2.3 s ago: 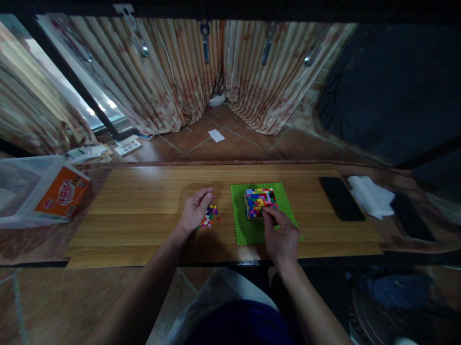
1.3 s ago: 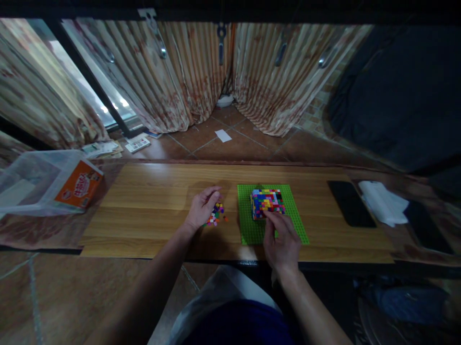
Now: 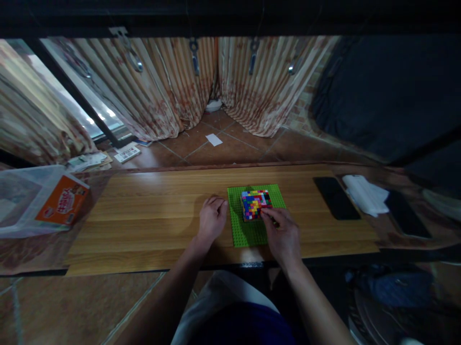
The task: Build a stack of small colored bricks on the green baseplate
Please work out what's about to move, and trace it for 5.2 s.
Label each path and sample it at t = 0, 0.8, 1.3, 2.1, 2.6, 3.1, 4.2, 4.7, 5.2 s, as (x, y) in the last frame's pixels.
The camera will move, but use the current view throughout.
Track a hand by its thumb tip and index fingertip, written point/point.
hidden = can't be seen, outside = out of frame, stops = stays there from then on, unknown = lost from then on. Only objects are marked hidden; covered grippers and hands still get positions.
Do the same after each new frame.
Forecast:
small dark brick: hidden hidden hidden hidden hidden (223, 222) (219, 227) (236, 219) (261, 208)
left hand: (226, 203)/(229, 208) (209, 209)/(213, 203) (211, 214)/(214, 206) (222, 237)/(217, 209) (219, 230)/(213, 206) (220, 230)/(215, 208) (215, 230)/(219, 229) (215, 227)/(217, 227) (216, 226)/(217, 225)
right hand: (265, 213)/(260, 210) (265, 212)/(261, 208) (263, 211)/(261, 205) (231, 227)/(226, 221) (227, 224)/(223, 223) (226, 223)/(223, 223) (224, 230)/(217, 227) (242, 226)/(234, 221) (264, 214)/(259, 209)

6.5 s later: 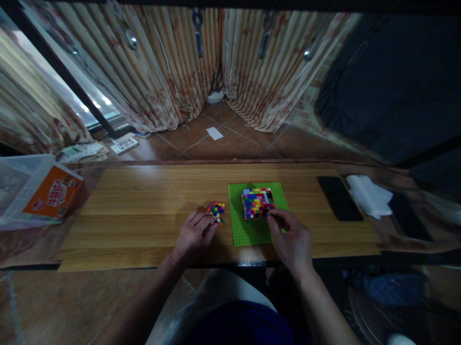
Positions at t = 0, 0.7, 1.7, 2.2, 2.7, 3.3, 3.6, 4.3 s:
small pink brick: hidden hidden hidden hidden (219, 222) (217, 225) (246, 223) (267, 209)
right hand: (271, 217)/(269, 213) (267, 212)/(262, 212) (268, 209)/(268, 208) (269, 208)/(267, 205) (228, 231)/(218, 223) (221, 230)/(213, 229) (250, 229)/(244, 225) (270, 213)/(267, 211)

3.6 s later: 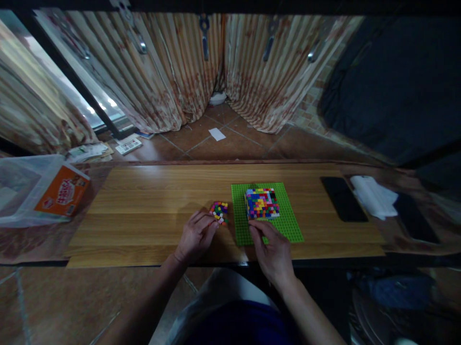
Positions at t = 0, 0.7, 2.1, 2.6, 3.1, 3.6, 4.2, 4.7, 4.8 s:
small pink brick: (249, 222) (270, 209) hidden hidden hidden hidden hidden hidden hidden
small colored brick: hidden hidden hidden (223, 211) (224, 221) (276, 211) stops
right hand: (254, 228)/(247, 224) (274, 213)/(270, 211) (238, 224)/(230, 221) (228, 214)/(221, 211) (232, 224)/(223, 223) (279, 215)/(274, 211) (274, 212)/(277, 209) stops

